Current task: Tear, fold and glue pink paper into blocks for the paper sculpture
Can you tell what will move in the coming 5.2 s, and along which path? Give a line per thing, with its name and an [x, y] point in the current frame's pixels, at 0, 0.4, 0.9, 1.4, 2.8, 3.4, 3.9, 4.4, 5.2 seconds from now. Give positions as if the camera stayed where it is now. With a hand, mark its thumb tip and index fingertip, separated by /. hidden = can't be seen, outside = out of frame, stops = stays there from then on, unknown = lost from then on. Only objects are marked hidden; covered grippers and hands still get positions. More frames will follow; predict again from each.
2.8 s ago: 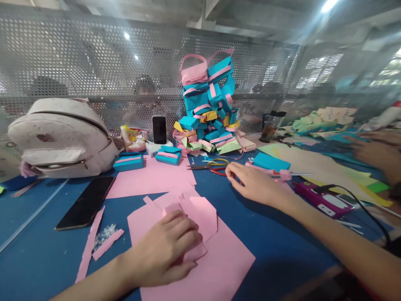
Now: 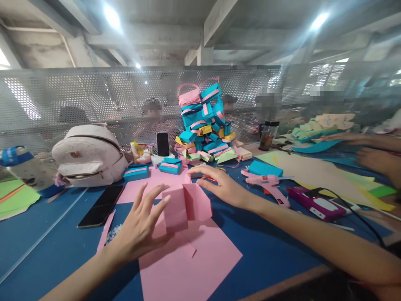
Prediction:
folded pink paper box: [182, 206] [176, 191] [178, 203] [175, 212] [180, 194] stops
pink paper strip: [187, 246] [187, 246] [187, 246] [187, 246] [187, 246] [178, 235] [182, 236] [180, 226] [180, 225]
left hand: [170, 226]/[171, 196] [165, 200]/[154, 173] [173, 213]/[158, 182] [178, 219]/[165, 185] [154, 198]/[152, 196] [150, 208]/[152, 208] [159, 212]/[154, 212] [161, 206]/[161, 210] [161, 204]/[159, 209]
right hand: [198, 179]/[187, 174] [196, 180]/[189, 175] [200, 191]/[192, 180] [192, 225]/[176, 204] [191, 216]/[179, 219] [191, 251]/[189, 252] [190, 245]/[187, 241] [191, 236]/[187, 234] [194, 235]/[189, 234]

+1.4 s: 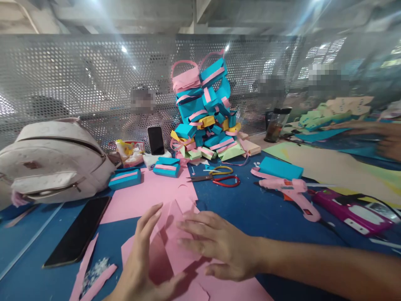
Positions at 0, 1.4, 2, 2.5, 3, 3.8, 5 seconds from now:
folded pink paper box: [175, 236] [180, 206] stops
pink paper strip: [198, 291] [198, 291] [182, 273] [187, 274] [183, 259] [184, 256] [176, 278]
left hand: [181, 260]/[159, 213] [146, 220]/[144, 215] [142, 236]/[144, 235] [153, 243]/[148, 242] [157, 233]/[156, 237] [156, 230]/[154, 235] [145, 245]/[152, 247]
right hand: [205, 278]/[177, 241] [200, 253]/[184, 258] outside outside/[197, 294] [204, 290]/[197, 283] [206, 287]/[198, 281] [206, 256]/[200, 261]

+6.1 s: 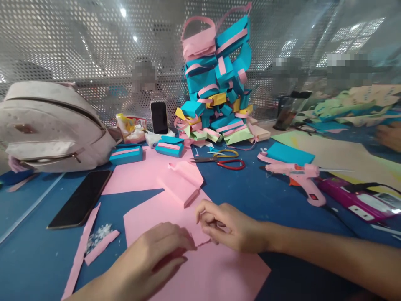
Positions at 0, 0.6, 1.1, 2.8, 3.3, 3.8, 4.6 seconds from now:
pink paper strip: [198, 237] [201, 226] [201, 232] [194, 235] [189, 238] [189, 236] [197, 231]
left hand: [181, 252]/[196, 250] [177, 271]/[200, 261] [182, 273]/[205, 259] [185, 266]/[202, 256] unknown
right hand: [206, 231]/[199, 225] [209, 221]/[202, 217] [205, 228]/[202, 225] [214, 233]/[203, 238] [196, 233]/[195, 236] [198, 236]/[195, 235] [326, 199]/[342, 208]

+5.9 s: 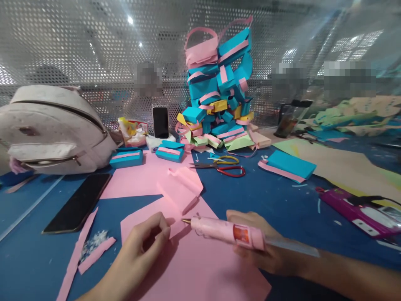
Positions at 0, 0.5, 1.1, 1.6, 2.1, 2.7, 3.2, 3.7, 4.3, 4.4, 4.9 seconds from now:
pink paper strip: [177, 227] [179, 225] [178, 223] [177, 221] [179, 227] [178, 224] [177, 221] [177, 221] [177, 221] [176, 220] [170, 219]
pink hot glue gun: [233, 233] [231, 230] [231, 230] [233, 232] [235, 230] [233, 230] [233, 231] [232, 231] [241, 216] [239, 219] [255, 176]
left hand: [171, 226]/[163, 244] [172, 223]/[165, 243] [170, 222]/[163, 242] [169, 219]/[162, 239] [170, 224]/[163, 243] [169, 222]/[162, 242] [167, 220]/[161, 240] [166, 219]/[161, 241] [166, 220]/[161, 240] [164, 219]/[160, 239] [159, 221]/[157, 240]
right hand: [235, 243]/[240, 246] [231, 242]/[240, 243] [232, 243]/[234, 245] [232, 245]/[232, 245] [233, 244]/[231, 244] [232, 244]/[232, 246] [231, 243]/[236, 248] [231, 245]/[232, 247] [239, 236]/[228, 223] [239, 237]/[227, 223] [247, 187]/[240, 184]

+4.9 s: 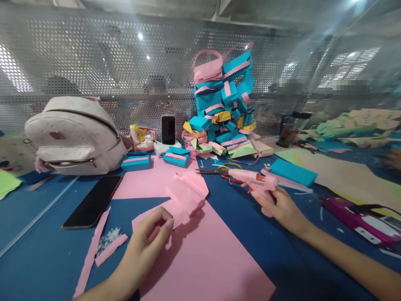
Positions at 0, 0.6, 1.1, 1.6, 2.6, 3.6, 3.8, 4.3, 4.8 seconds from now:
pink paper strip: [180, 217] [184, 217] [185, 219] [185, 224] stops
pink hot glue gun: [258, 181] [294, 194] [297, 197] stops
left hand: [171, 218]/[168, 235] [173, 219]/[170, 237] [175, 222]/[172, 239] [173, 226]/[171, 243] stops
right hand: [251, 191]/[244, 189] [292, 205]/[292, 208] [273, 202]/[262, 196] [227, 176]/[227, 180] [219, 178]/[219, 171] [221, 178]/[221, 181] [221, 178]/[219, 179] [220, 178]/[220, 182] [219, 181]/[219, 183]

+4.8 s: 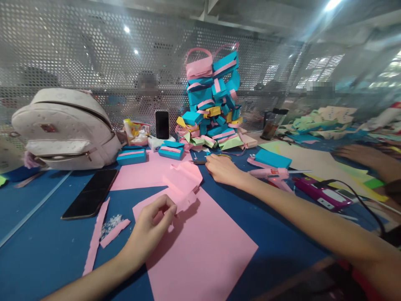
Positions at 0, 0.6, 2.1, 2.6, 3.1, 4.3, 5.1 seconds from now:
right hand: [211, 169]/[211, 171] [210, 170]/[210, 173] [210, 175]/[212, 178] [208, 175]/[211, 178] [208, 166]/[208, 161] [206, 169]/[205, 163] [205, 171]/[204, 164]

